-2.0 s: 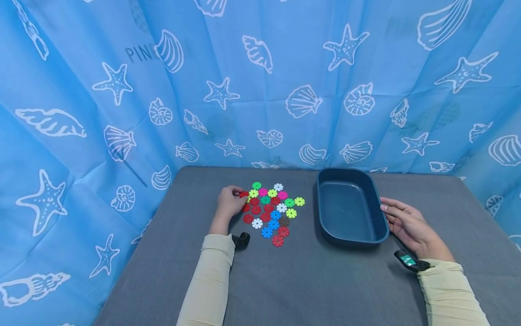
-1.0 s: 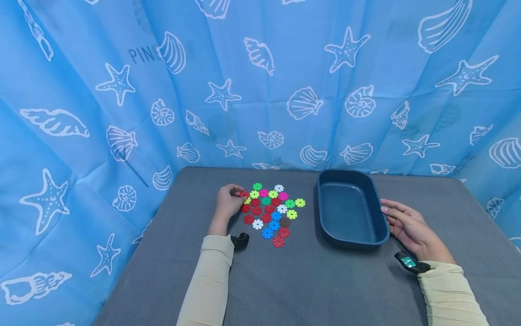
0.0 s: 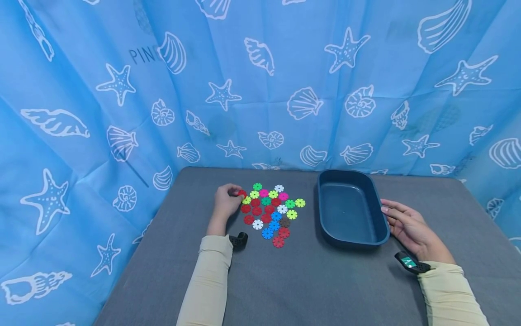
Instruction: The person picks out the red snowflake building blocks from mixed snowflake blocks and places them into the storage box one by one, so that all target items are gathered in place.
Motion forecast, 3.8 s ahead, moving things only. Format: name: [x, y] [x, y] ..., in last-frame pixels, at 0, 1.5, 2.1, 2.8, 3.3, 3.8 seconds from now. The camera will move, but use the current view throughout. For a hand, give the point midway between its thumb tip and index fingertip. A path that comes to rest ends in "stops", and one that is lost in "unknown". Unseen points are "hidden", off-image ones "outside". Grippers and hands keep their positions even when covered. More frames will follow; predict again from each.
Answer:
red snowflake block: [243, 194] [247, 192] [250, 191] [251, 190] [254, 190] [257, 190]
left hand: [248, 193] [255, 192] [256, 191] [258, 190] stops

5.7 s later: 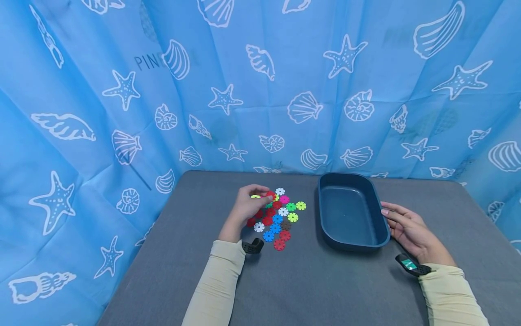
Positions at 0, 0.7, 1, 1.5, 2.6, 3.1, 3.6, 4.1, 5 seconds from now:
red snowflake block: [269, 195] [275, 196] [279, 197] [285, 200] [300, 207] [308, 212] [317, 218] [322, 219] [334, 235]
left hand: [276, 194] [281, 195] [283, 196] [290, 199] [306, 205] [314, 209] [323, 215] [327, 217] [329, 219]

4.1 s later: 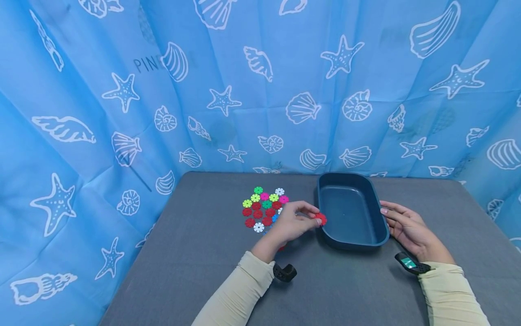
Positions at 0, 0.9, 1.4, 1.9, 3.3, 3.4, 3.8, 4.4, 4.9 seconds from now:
red snowflake block: [321, 219] [333, 235] stops
left hand: [326, 216] [327, 218] [323, 214] [319, 210] [287, 196] [285, 196] [278, 193] [270, 192] [264, 193]

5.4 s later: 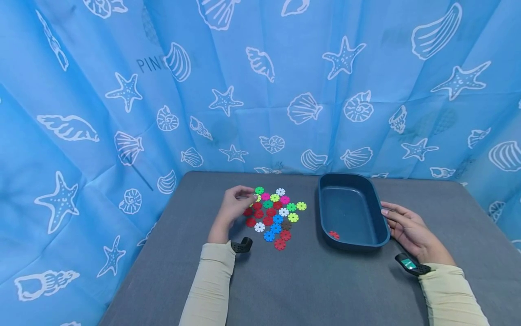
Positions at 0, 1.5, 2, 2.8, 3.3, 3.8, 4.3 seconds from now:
left hand: [260, 194] [253, 206] [253, 209] stops

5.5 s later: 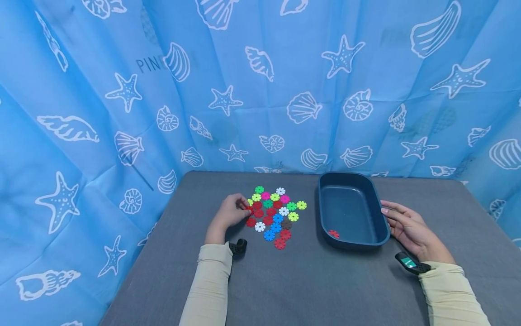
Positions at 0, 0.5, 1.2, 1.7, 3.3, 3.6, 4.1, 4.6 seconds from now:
red snowflake block: [245, 206] [246, 206] [246, 205] [249, 204] [258, 204] stops
left hand: [254, 210] [255, 209] [256, 208] [259, 207] [269, 207] stops

